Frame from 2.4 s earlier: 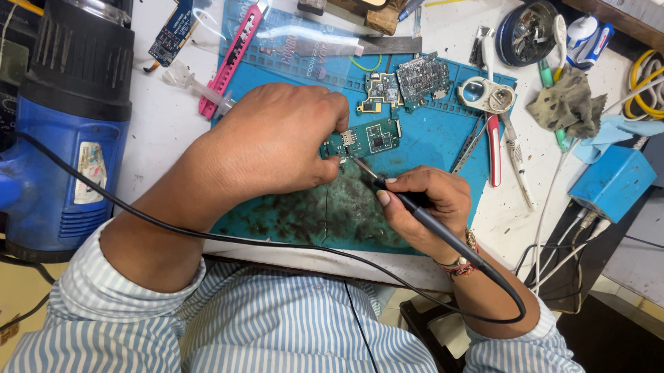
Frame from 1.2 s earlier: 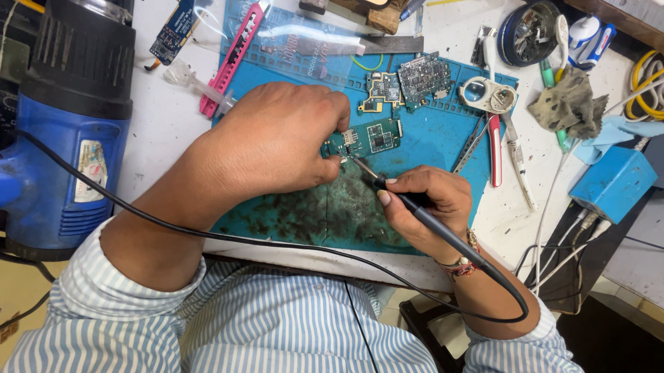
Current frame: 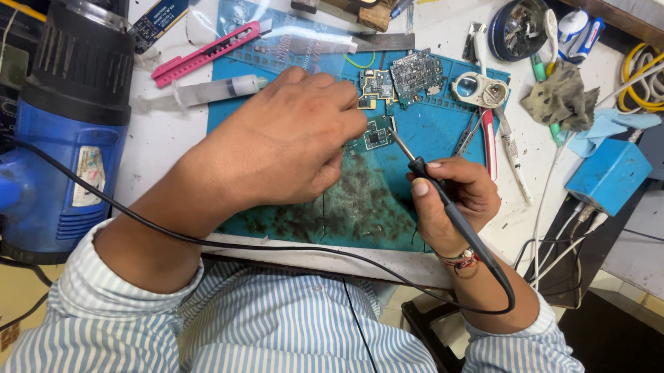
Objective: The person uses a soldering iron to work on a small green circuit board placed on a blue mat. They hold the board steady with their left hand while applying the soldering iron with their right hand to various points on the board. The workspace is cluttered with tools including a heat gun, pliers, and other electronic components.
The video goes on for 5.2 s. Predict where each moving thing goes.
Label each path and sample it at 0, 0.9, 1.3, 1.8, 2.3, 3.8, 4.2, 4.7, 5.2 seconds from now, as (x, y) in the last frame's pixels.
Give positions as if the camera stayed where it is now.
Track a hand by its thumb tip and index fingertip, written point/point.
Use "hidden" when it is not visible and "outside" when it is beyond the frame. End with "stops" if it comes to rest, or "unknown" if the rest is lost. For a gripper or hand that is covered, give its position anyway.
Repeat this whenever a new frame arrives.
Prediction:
black and grey soldering iron: (448, 206) (460, 206) (459, 206) (446, 208) (439, 210) (422, 209) stops
small green circuit board: (370, 136) (333, 184) (339, 186) (338, 129) (357, 142) (346, 154) stops
left hand: (335, 154)/(339, 136) (304, 182)/(339, 160) (315, 203)/(333, 154) (336, 158)/(323, 115) (334, 155)/(353, 122) (330, 179)/(330, 143) stops
right hand: (421, 179)/(435, 169) (438, 181)/(453, 170) (437, 182)/(453, 170) (415, 180)/(426, 168) (402, 182)/(410, 173) (379, 187)/(389, 174) stops

